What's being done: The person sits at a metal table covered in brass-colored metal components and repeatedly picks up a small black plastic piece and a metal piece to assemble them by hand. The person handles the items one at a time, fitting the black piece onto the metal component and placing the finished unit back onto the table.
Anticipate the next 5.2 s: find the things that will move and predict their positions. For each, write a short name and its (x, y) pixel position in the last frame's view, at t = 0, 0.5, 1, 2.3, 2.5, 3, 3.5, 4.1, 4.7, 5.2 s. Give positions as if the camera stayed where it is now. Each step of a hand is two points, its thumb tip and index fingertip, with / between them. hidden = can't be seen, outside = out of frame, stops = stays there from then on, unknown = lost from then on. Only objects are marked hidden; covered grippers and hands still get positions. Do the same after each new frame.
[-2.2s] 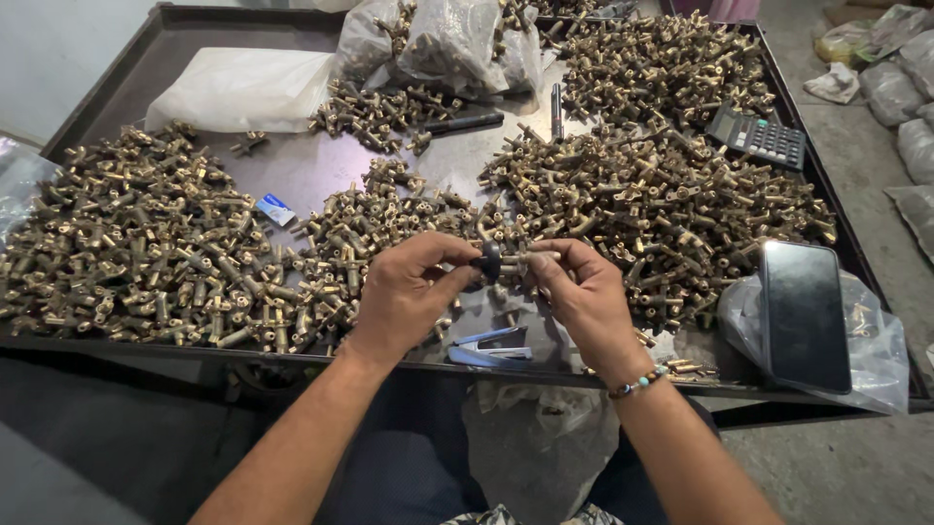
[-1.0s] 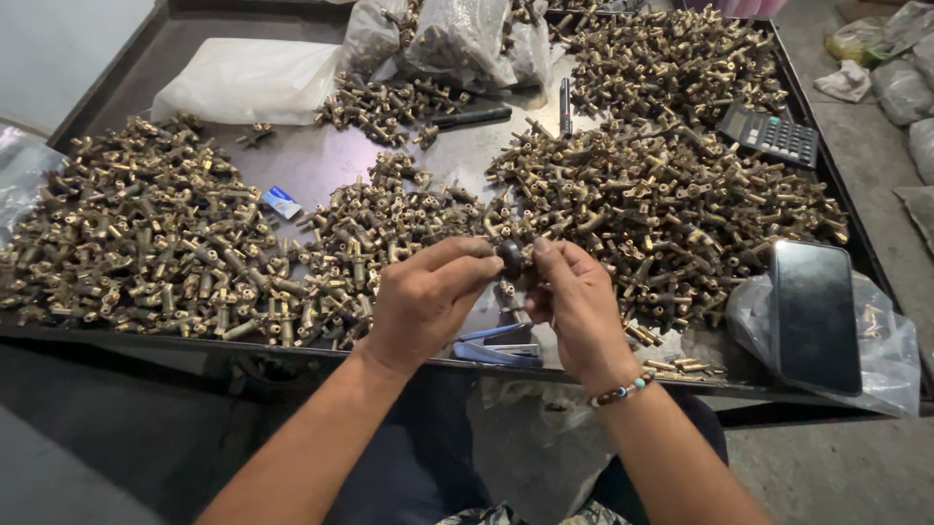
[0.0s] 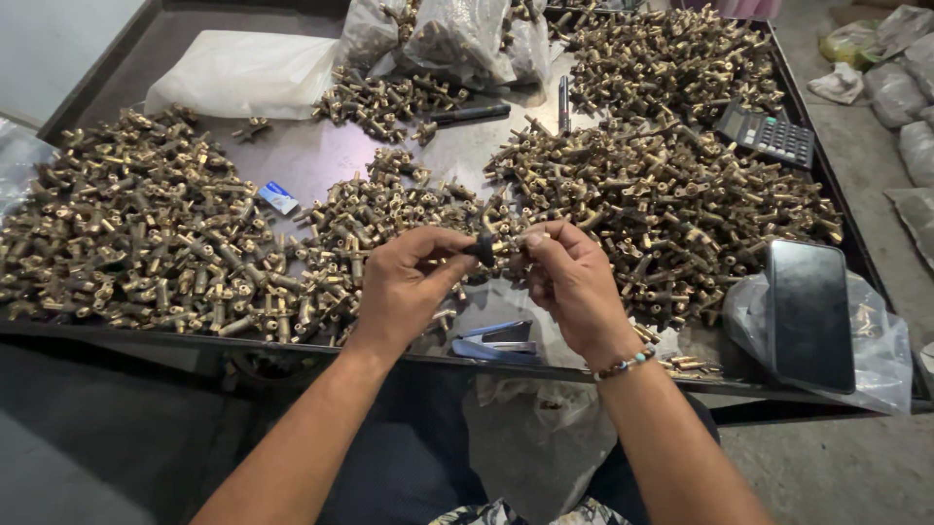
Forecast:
black round ring piece: (485, 248) (493, 258) (532, 267) (475, 235) (475, 238) (495, 263) (490, 279) (486, 258) (452, 246) (462, 259)
brass valve stem: (514, 244) (525, 254) (555, 269) hidden hidden hidden hidden hidden hidden hidden
left hand: (473, 262)/(471, 243) (472, 261)/(478, 245) (511, 277)/(509, 261) (463, 245)/(454, 232) (462, 251)/(457, 237) (480, 272)/(481, 250) (475, 267)/(482, 267) (471, 270)/(468, 250) (437, 259)/(432, 243) (447, 271)/(443, 254)
right hand: (534, 236)/(528, 237) (518, 263)/(521, 251) (561, 268)/(552, 274) (443, 323)/(443, 305) (458, 314)/(459, 301) (526, 280)/(522, 268) (523, 290)/(519, 276) (537, 249)/(528, 255) (471, 41)/(474, 53) (466, 227)/(478, 216)

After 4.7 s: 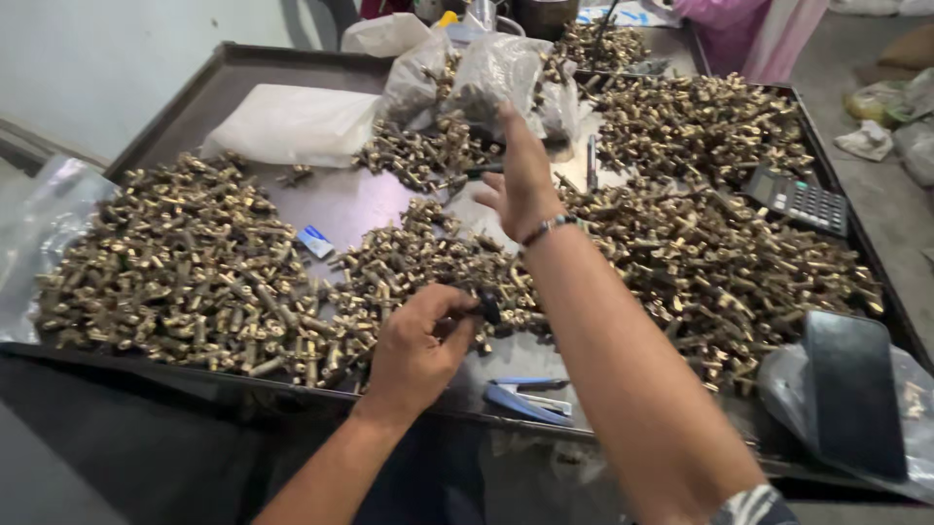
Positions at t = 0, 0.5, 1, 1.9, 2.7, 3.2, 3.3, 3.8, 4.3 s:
black round ring piece: (489, 306) (498, 320) (468, 267) (508, 256) (553, 335) (533, 385) (537, 373) (514, 326) (503, 328)
brass valve stem: hidden hidden (520, 248) (558, 311) (579, 332) (564, 384) (568, 371) (623, 320) hidden
left hand: (473, 319)/(469, 303) (483, 331)/(479, 314) (459, 276)/(454, 262) (496, 262)/(494, 245) (537, 336)/(538, 321) (517, 379)/(520, 369) (521, 378)/(525, 363) (494, 345)/(495, 328) (489, 341)/(484, 330)
right hand: (510, 112)/(510, 119) (496, 281)/(508, 270) (526, 260)/(524, 266) (583, 315)/(561, 315) (598, 343)/(582, 336) (557, 400)/(551, 379) (563, 381)/(554, 371) (653, 319)/(634, 324) (546, 359)/(570, 344)

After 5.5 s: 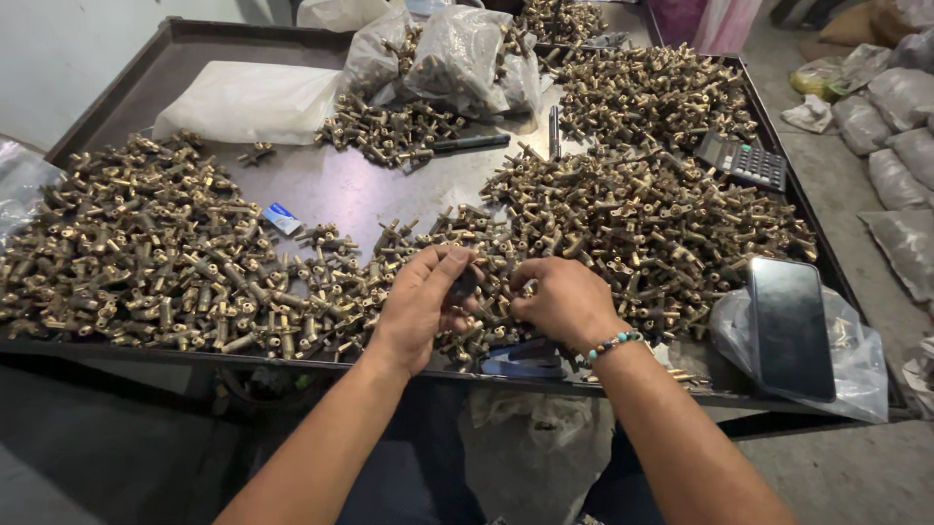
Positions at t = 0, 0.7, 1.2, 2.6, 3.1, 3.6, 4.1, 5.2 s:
black round ring piece: (463, 283) (511, 276) (519, 272) (506, 286) (507, 291) (510, 250) (503, 275) (508, 289)
brass valve stem: (527, 289) (542, 270) (543, 276) (531, 285) (530, 290) (588, 240) hidden hidden
left hand: (457, 250)/(474, 259) (494, 278)/(503, 251) (504, 283)/(505, 261) (494, 290)/(499, 271) (492, 294)/(499, 286) (496, 269)/(495, 254) (490, 287)/(488, 270) (496, 286)/(500, 278)
right hand: (517, 308)/(516, 291) (563, 268)/(559, 276) (562, 276)/(549, 285) (544, 285)/(535, 293) (527, 301)/(523, 293) (616, 223)/(598, 244) (530, 316)/(538, 301) (541, 305)/(541, 288)

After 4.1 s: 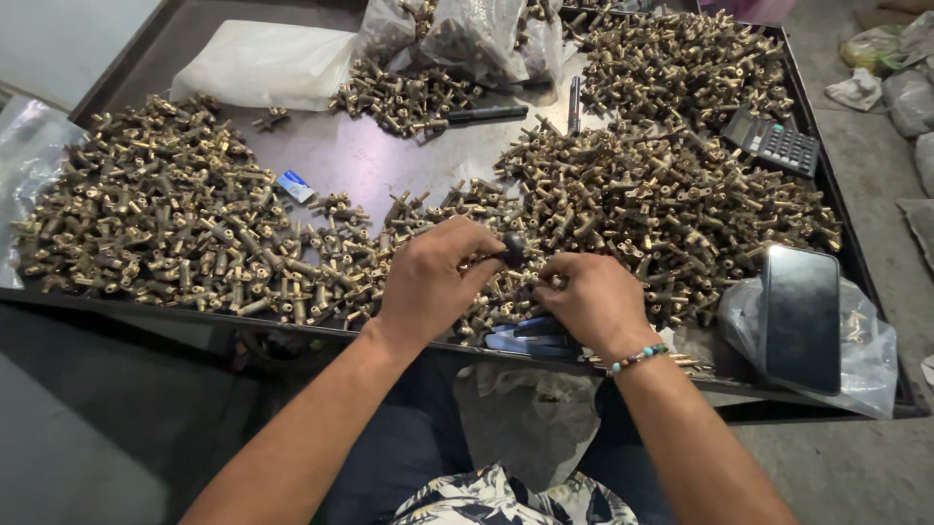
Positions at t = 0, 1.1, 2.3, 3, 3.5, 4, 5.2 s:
black round ring piece: (512, 251) (518, 266) (478, 225) (459, 225) (471, 240) (484, 253) (430, 197)
left hand: (498, 263)/(498, 246) (506, 262)/(510, 253) (465, 237)/(459, 219) (445, 238)/(442, 225) (456, 247)/(456, 227) (470, 253)/(477, 242) (423, 209)/(418, 196)
right hand: (539, 293)/(548, 279) (551, 284)/(551, 266) (463, 299)/(472, 275) (451, 301)/(452, 264) (518, 260)/(510, 249) (521, 271)/(519, 252) (554, 188)/(546, 197)

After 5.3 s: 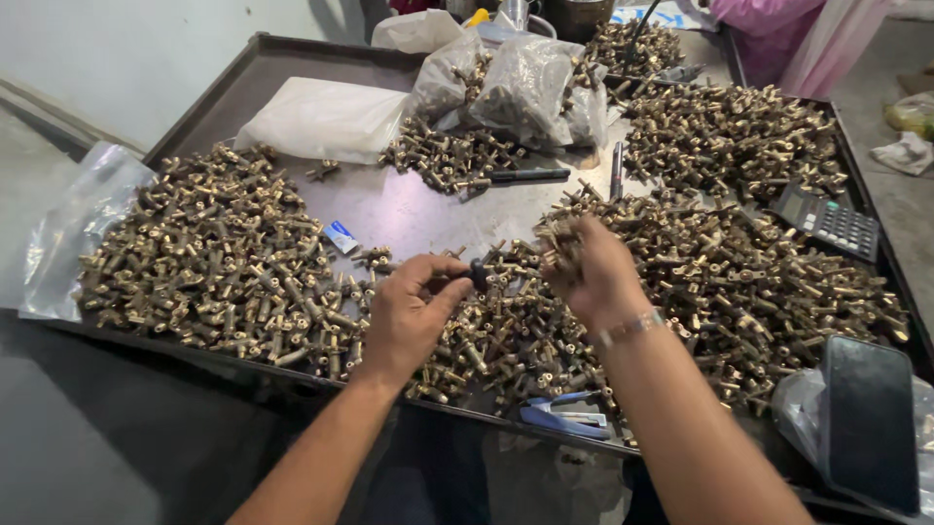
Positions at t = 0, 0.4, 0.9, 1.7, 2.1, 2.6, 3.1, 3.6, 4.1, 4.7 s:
black round ring piece: (479, 276) (470, 284) (477, 286) (542, 330) (554, 331) (556, 356) (571, 339) (510, 305) (503, 317) (544, 362)
brass valve stem: hidden hidden hidden (578, 322) (579, 332) (577, 358) (589, 337) hidden hidden hidden
brass valve stem: hidden hidden hidden hidden hidden hidden hidden hidden (544, 359) (569, 366)
left hand: (469, 284)/(465, 270) (457, 290)/(455, 275) (462, 296)/(462, 279) (524, 341)/(523, 322) (534, 341)/(536, 321) (541, 346)/(545, 334) (545, 347)/(551, 332) (493, 317)/(488, 300) (488, 333)/(490, 314) (524, 363)/(531, 346)
right hand: (576, 216)/(564, 224) (507, 193)/(508, 172) (501, 247)/(508, 240) (594, 323)/(591, 319) (608, 342)/(589, 334) (592, 368)/(576, 351) (612, 330)/(592, 346) (519, 361)/(527, 337) (534, 363)/(548, 355) (572, 382)/(578, 367)

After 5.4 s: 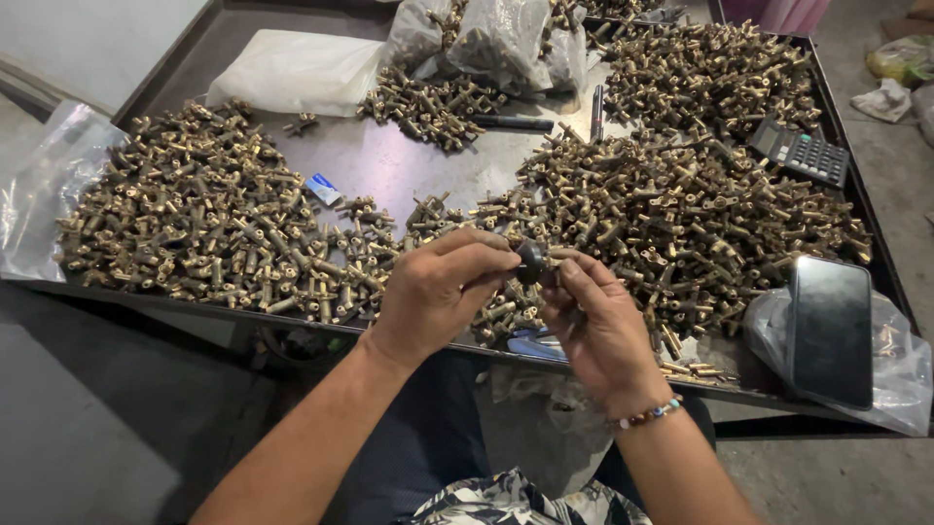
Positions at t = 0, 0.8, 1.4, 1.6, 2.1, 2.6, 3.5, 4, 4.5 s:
black round ring piece: (528, 261) (474, 229) (500, 264) (504, 265) (508, 269) (499, 296) (493, 255) (483, 264) (511, 281)
brass valve stem: hidden hidden (524, 271) (529, 270) (534, 271) (519, 296) hidden hidden hidden
left hand: (511, 274)/(516, 254) (457, 242)/(453, 224) (480, 272)/(485, 254) (484, 273)/(489, 256) (490, 275)/(494, 258) (486, 291)/(493, 282) (475, 266)/(474, 252) (471, 273)/(468, 258) (491, 287)/(496, 270)
right hand: (572, 267)/(560, 258) (465, 297)/(481, 285) (527, 285)/(523, 273) (537, 290)/(533, 275) (544, 287)/(539, 276) (536, 301)/(533, 286) (524, 285)/(522, 278) (513, 311)/(508, 305) (547, 297)/(542, 288)

